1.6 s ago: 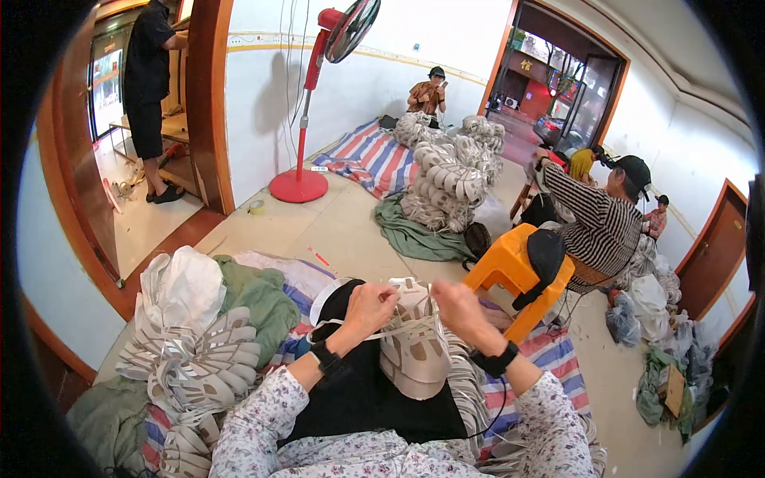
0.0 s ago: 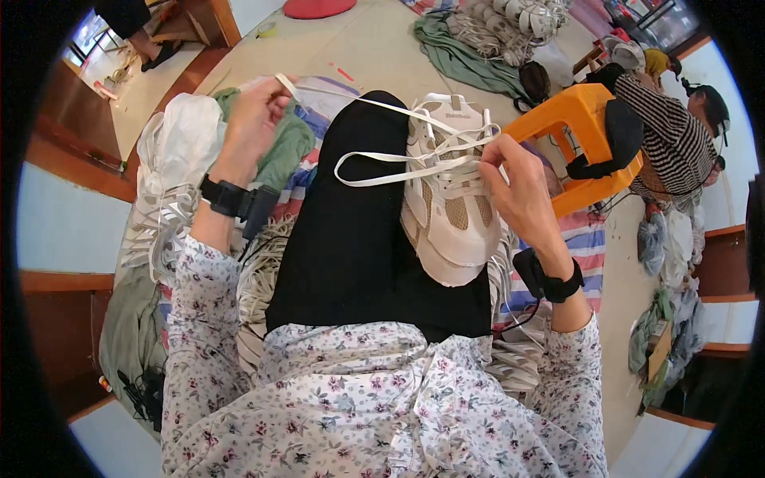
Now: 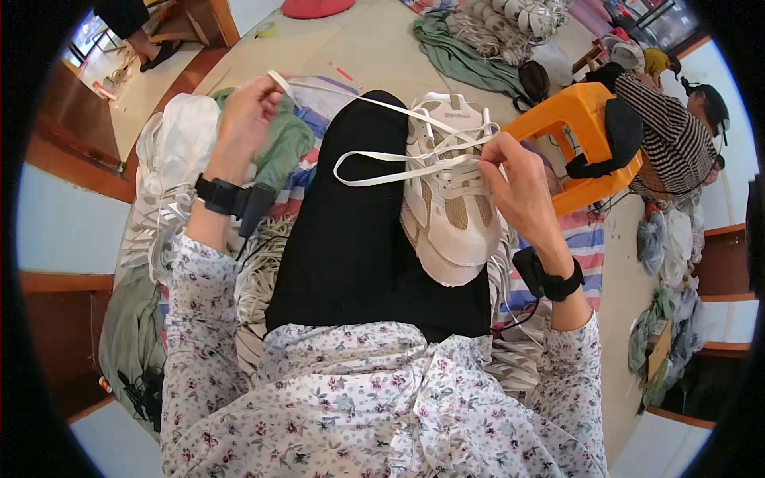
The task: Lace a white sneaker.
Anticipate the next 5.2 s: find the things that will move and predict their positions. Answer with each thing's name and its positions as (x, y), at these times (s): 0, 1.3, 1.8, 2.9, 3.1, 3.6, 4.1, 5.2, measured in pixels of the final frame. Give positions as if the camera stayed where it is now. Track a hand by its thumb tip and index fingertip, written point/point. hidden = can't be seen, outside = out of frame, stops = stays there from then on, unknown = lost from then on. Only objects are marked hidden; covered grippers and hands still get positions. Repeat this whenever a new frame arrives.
white flat shoelace: (436, 153) (447, 153) (466, 148) (433, 140) (433, 140) (457, 156) (454, 158) (440, 146)
left hand: (273, 78)/(283, 77) (407, 171)/(400, 183) (451, 136)/(467, 119) (330, 65)/(346, 77) (322, 73)/(339, 81) (179, 52)/(191, 45) (101, 102)/(109, 91) (355, 158)/(368, 174)
right hand: (484, 165)/(489, 161) (497, 146)/(495, 144) (665, 103)/(665, 104) (471, 150)/(472, 145) (473, 143)/(476, 139) (645, 123)/(633, 101) (689, 214)/(688, 206) (493, 142)/(494, 145)

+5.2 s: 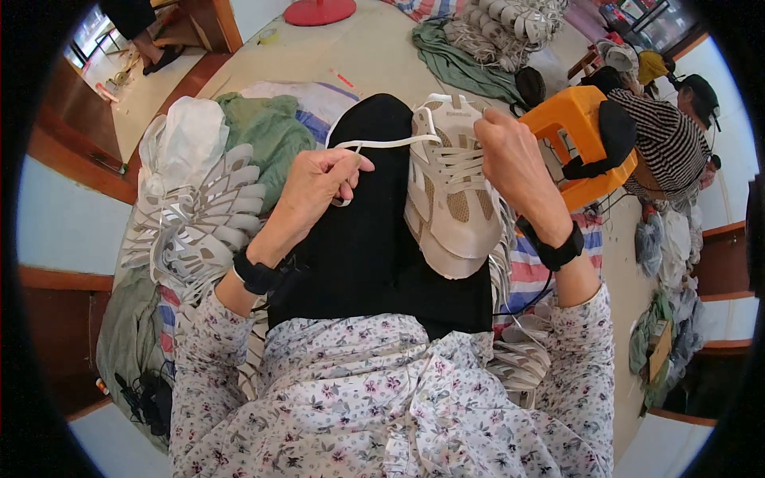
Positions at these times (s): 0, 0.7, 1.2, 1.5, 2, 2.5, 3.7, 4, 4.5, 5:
white and beige sneaker: (453, 188) (463, 191) (462, 189) (458, 195) (454, 193) (447, 193) (440, 187) (438, 185) (430, 187) (426, 183)
white flat shoelace: (440, 146) (446, 151) (442, 150) (427, 141) (453, 153) (441, 153) (418, 158) (445, 161) (451, 165) (462, 162)
right hand: (490, 142)/(491, 144) (492, 140)/(488, 136) (484, 136)/(478, 130) (460, 152)/(445, 138) (318, 348)/(306, 328) (470, 145)/(466, 134) (428, 170)/(427, 157) (438, 207)/(444, 209) (440, 208)/(446, 209) (444, 206)/(449, 205)

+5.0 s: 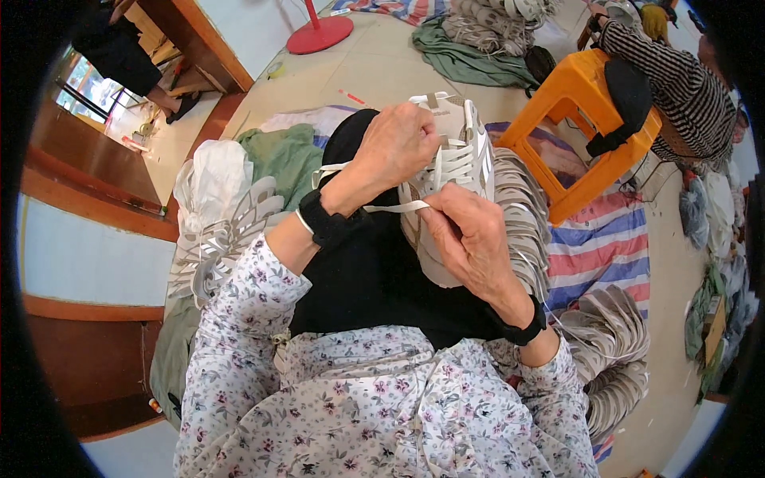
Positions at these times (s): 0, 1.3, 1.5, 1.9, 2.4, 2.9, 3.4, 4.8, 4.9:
white and beige sneaker: (448, 186) (463, 203) (461, 202) (456, 199) (456, 194) (465, 194) (465, 197) (454, 179) (453, 177)
white flat shoelace: (445, 164) (446, 161) (445, 156) (437, 144) (450, 147) (441, 151) (442, 148) (440, 140) (436, 147)
left hand: (436, 134)/(423, 136) (437, 164)/(422, 153) (425, 156)/(417, 150) (292, 102)/(290, 99) (179, 155)/(176, 139) (403, 138)/(396, 143) (388, 139)/(386, 156) (56, 238)/(57, 207) (56, 237)/(54, 195)
right hand: (427, 214)/(431, 212) (471, 144)/(457, 129) (500, 131)/(489, 114) (527, 125)/(512, 128) (670, 154)/(665, 145) (472, 134)/(474, 128) (524, 131)/(527, 146) (616, 211)/(613, 215) (582, 191)/(579, 200)

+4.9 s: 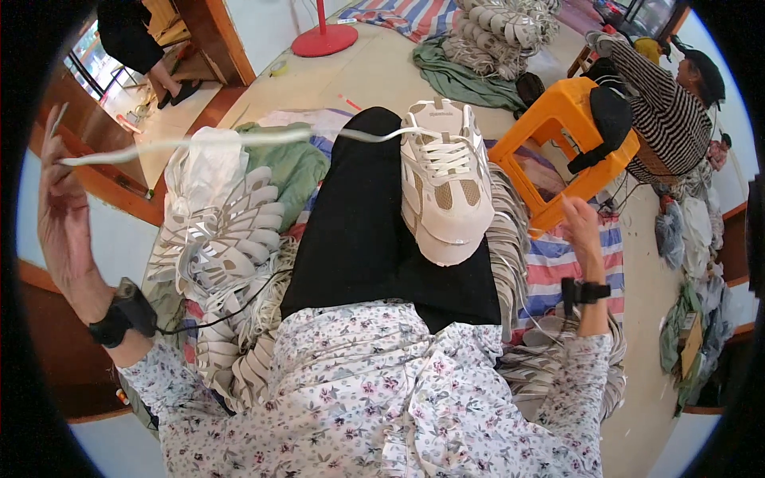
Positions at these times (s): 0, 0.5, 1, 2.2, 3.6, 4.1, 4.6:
white and beige sneaker: (446, 183) (447, 193) (452, 200) (459, 199) (449, 202) stops
white flat shoelace: (440, 147) (443, 150) (446, 152) (444, 158) (448, 154) stops
left hand: (52, 174)/(60, 131) (383, 131)/(388, 138) (403, 130)/(404, 145) (410, 140)/(404, 149) (426, 137)/(420, 144) (409, 146)/(414, 152) (439, 117)/(446, 116)
right hand: (565, 201)/(562, 210) (483, 142)/(485, 159) (480, 136)/(487, 142) (433, 138)/(433, 134) (514, 82)/(505, 87) (612, 84)/(607, 81) (704, 195)/(698, 194)

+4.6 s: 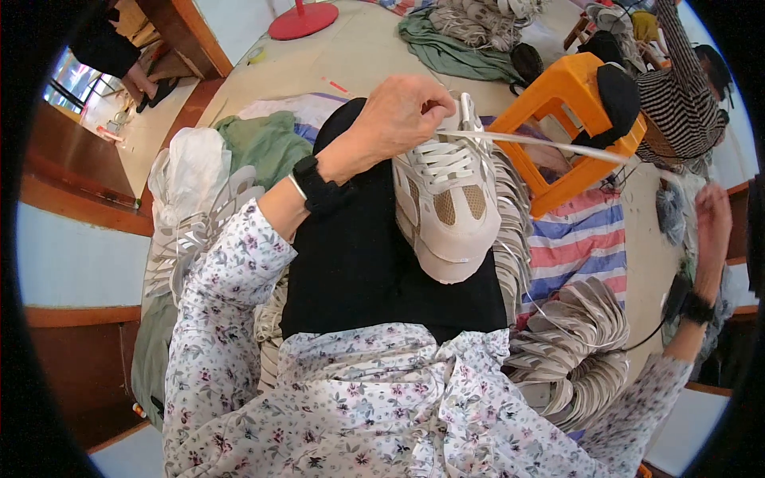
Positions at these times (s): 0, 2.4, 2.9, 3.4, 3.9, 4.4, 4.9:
white flat shoelace: (452, 146) (440, 137) (437, 135) (441, 139) stops
left hand: (438, 106)/(445, 103) (159, 134)/(156, 138) (365, 128)/(375, 106) (396, 126)/(388, 144) (346, 125)/(346, 141) (108, 135)/(119, 115) (172, 122)/(180, 93)
right hand: (710, 187)/(703, 186) (487, 134)/(486, 135) (466, 133)/(472, 125) (475, 104)/(475, 98) (494, 119)/(493, 120) (567, 151)/(565, 151) (638, 179)/(637, 168)

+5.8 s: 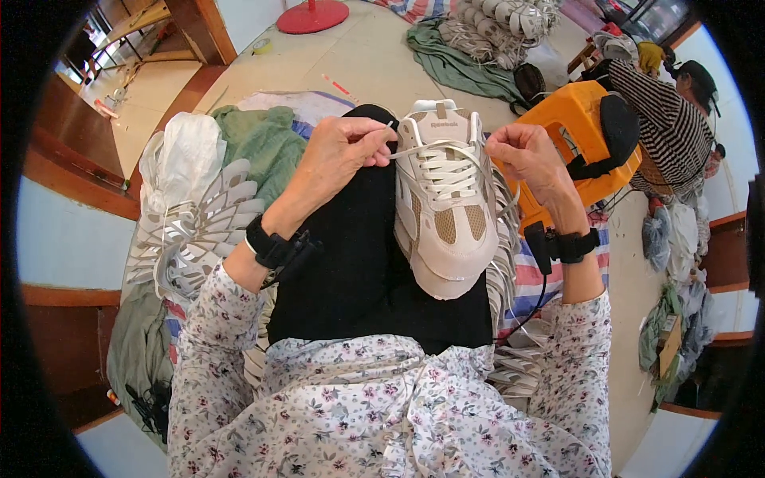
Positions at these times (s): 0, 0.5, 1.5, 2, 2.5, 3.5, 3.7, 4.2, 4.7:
left hand: (386, 131)/(393, 138) (406, 149)/(404, 164) (408, 147)/(399, 164) (397, 145)/(392, 137) (442, 145)/(436, 135) (450, 136)/(459, 135) (459, 133)/(463, 129) (458, 147)/(458, 141) (445, 106)/(440, 97)
right hand: (487, 147)/(490, 153) (486, 132)/(494, 135) (432, 143)/(428, 138) (454, 137)/(445, 125) (531, 86)/(521, 89) (519, 126)/(513, 121) (489, 145)/(486, 143) (481, 153)/(478, 153) (468, 161)/(476, 146)

